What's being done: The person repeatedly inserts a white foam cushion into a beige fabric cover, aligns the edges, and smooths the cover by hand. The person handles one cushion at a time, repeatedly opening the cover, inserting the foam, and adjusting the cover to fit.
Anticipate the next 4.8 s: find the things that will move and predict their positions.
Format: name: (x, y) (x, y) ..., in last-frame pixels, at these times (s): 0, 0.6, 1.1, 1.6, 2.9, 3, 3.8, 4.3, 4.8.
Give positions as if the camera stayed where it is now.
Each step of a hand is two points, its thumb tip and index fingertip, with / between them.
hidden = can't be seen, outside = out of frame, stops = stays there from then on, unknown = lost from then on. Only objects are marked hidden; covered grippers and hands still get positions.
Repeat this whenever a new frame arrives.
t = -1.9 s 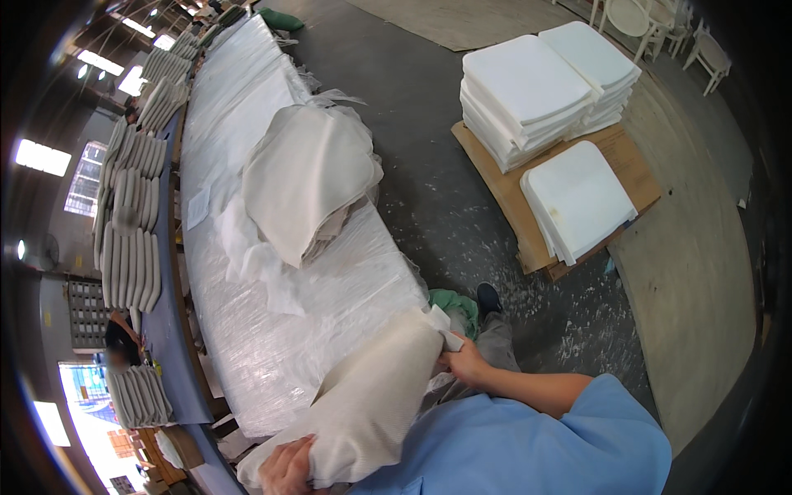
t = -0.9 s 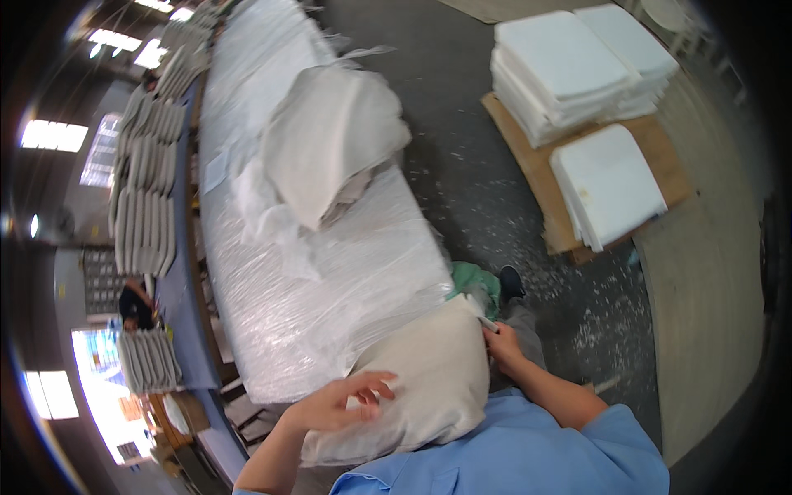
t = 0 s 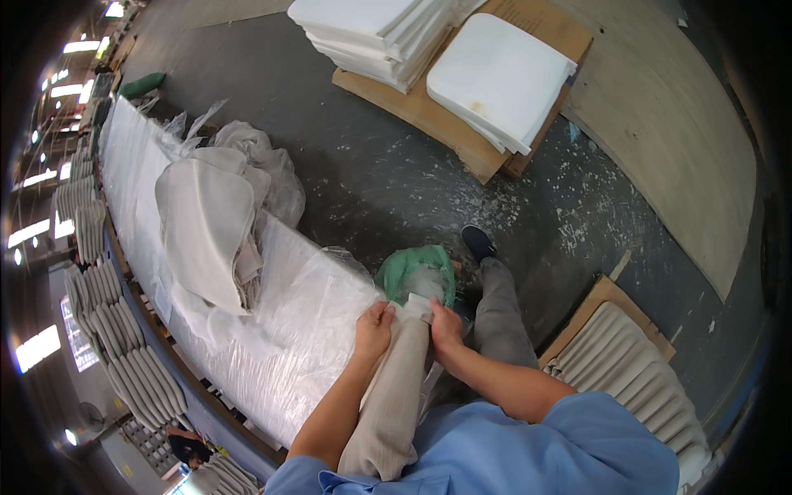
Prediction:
foam cushion in beige fabric cover: (391, 398) (399, 392) (394, 396) (391, 394) (424, 396) (426, 399) (444, 400) (441, 403) (410, 405)
left hand: (393, 306)/(392, 309) (421, 285)/(417, 289) (435, 278)/(429, 277) (436, 283)/(430, 282) (394, 340)/(386, 337) (393, 339)/(385, 337) (384, 323)/(380, 325) (383, 323)/(379, 324) (378, 341)/(380, 344)
right hand: (433, 297)/(425, 307) (441, 292)/(437, 309) (442, 295)/(441, 310) (442, 298)/(442, 313) (432, 279)/(442, 276) (420, 282)/(429, 276) (382, 324)/(393, 316) (391, 339)/(398, 323) (375, 335)/(382, 324)

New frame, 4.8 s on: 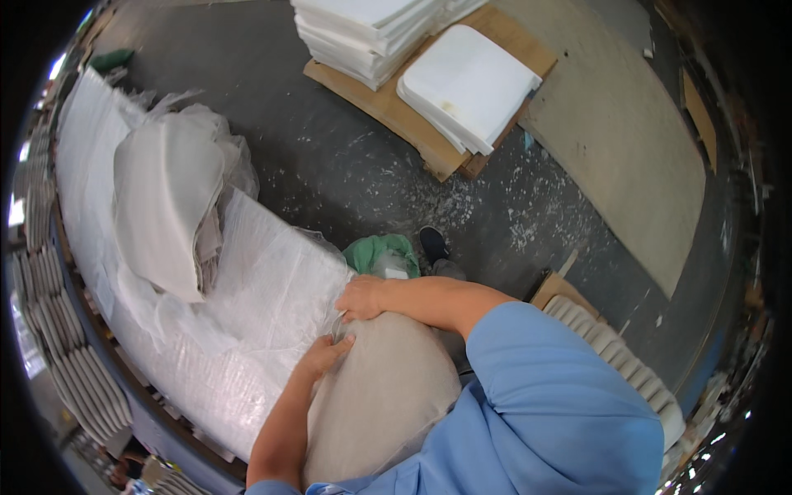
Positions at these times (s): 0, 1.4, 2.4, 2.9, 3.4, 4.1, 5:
foam cushion in beige fabric cover: (384, 396) (348, 389) (395, 392) (394, 385) (394, 377) (389, 386) (384, 406)
left hand: (344, 330)/(343, 335) (327, 327)/(317, 324) (394, 409)/(369, 394) (394, 408)/(364, 385) (412, 406)/(378, 377) (365, 370)/(356, 354) (313, 481)/(322, 465)
right hand: (342, 322)/(349, 312) (420, 391)/(385, 345) (403, 402)/(389, 382) (376, 360)/(369, 362) (393, 349)/(383, 349) (409, 317)/(395, 332) (400, 284)/(399, 291)

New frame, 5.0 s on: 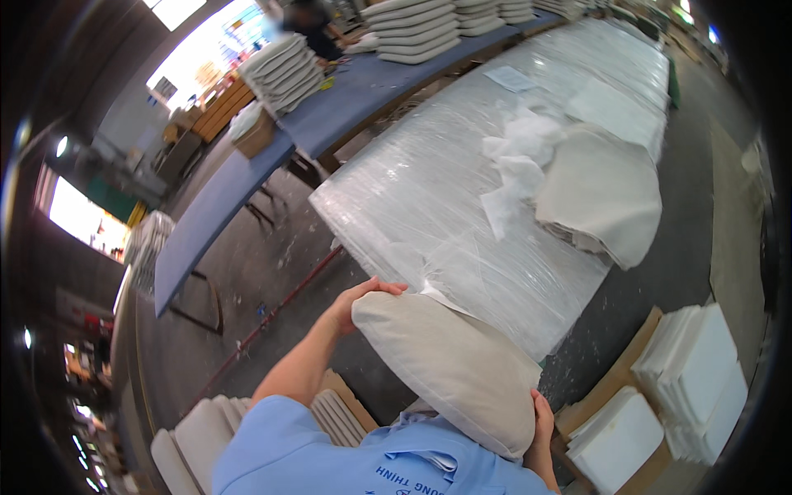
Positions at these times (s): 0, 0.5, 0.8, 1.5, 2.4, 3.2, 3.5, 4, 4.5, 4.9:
foam cushion in beige fabric cover: (452, 369) (481, 359) (434, 365) (418, 360) (456, 348) (473, 313) (418, 339) (472, 367) (511, 391) (516, 403)
left hand: (377, 274)/(399, 293) (391, 313)/(417, 314) (406, 348)/(417, 332) (394, 347)/(395, 329) (411, 337)/(404, 326) (533, 181)/(561, 207) (536, 284)/(535, 305) (542, 306)/(548, 320) (562, 334)/(572, 343) (565, 341)/(572, 349)
right hand: (539, 393)/(527, 389) (607, 355)/(586, 363) (446, 410)/(457, 348) (412, 321)/(419, 336) (434, 296)/(433, 300) (549, 281)/(518, 246) (521, 345)/(511, 310) (525, 389)/(549, 365) (573, 400)/(548, 381) (591, 390)/(550, 388)

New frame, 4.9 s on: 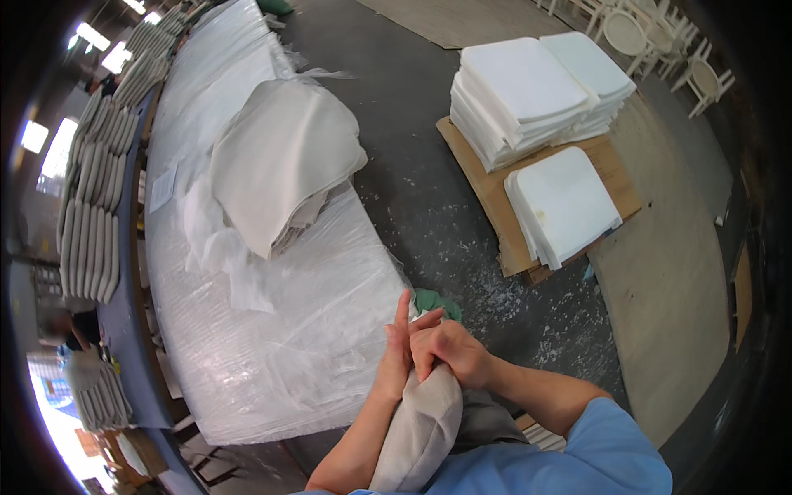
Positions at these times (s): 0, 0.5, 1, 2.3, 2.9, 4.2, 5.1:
foam cushion in beige fabric cover: (423, 421) (425, 396) (420, 410) (429, 396) (449, 395) (426, 396) (416, 396)
left hand: (378, 327)/(408, 295) (386, 321)/(404, 278) (363, 342)/(375, 300) (402, 334)/(413, 295) (388, 372)/(420, 276) (389, 314)/(404, 263) (382, 323)/(390, 276)
right hand: (448, 336)/(426, 372) (465, 393)/(425, 354) (429, 358)/(423, 376) (479, 391)/(460, 310) (490, 437)/(474, 348) (468, 380)/(446, 311) (440, 338)/(429, 286)

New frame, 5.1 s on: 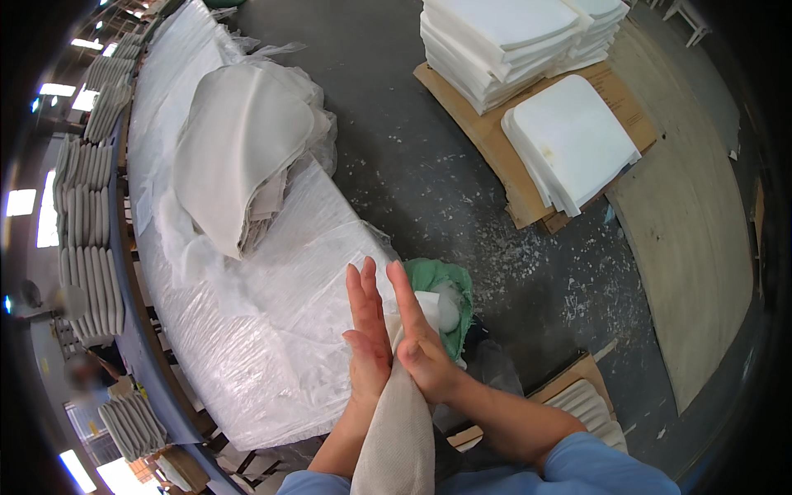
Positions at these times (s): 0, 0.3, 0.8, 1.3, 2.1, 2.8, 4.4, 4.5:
foam cushion in beige fabric cover: (396, 421) (404, 421) (369, 455) (362, 467) (399, 464) (403, 465) (389, 434) (389, 437)
left hand: (338, 336)/(354, 265) (288, 360)/(329, 257) (292, 453)/(299, 322) (329, 456)/(330, 346) (397, 472)/(399, 444) (345, 490)/(345, 462) (381, 437)/(406, 410) (380, 438)/(405, 412)
right hand: (416, 349)/(406, 269) (474, 422)/(438, 318) (432, 481)/(388, 307) outside/(435, 362) (474, 484)/(398, 421) (448, 427)/(428, 404) (350, 455)/(380, 414) (350, 458)/(378, 417)

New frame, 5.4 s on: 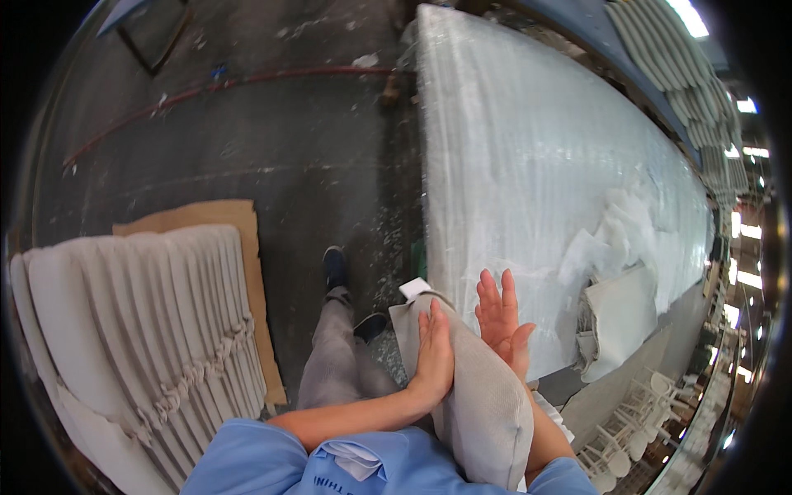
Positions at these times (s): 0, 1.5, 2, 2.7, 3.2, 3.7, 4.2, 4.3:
foam cushion in beige fabric cover: (473, 390) (514, 412) (495, 448) (473, 484) (465, 481) (464, 486) stops
left hand: (437, 316)/(428, 304) (596, 306)/(584, 302) (452, 487)/(500, 470) (449, 491)/(476, 481) (452, 474)/(470, 472) (461, 489)/(467, 490) outside/(480, 479) (515, 494)/(491, 471)
right hand: (539, 328)/(503, 273) (568, 319)/(548, 295) (457, 491)/(452, 458) (454, 485)/(466, 492) (458, 493)/(464, 488) (450, 479)/(459, 486) (431, 494)/(447, 482) outside/(443, 481)

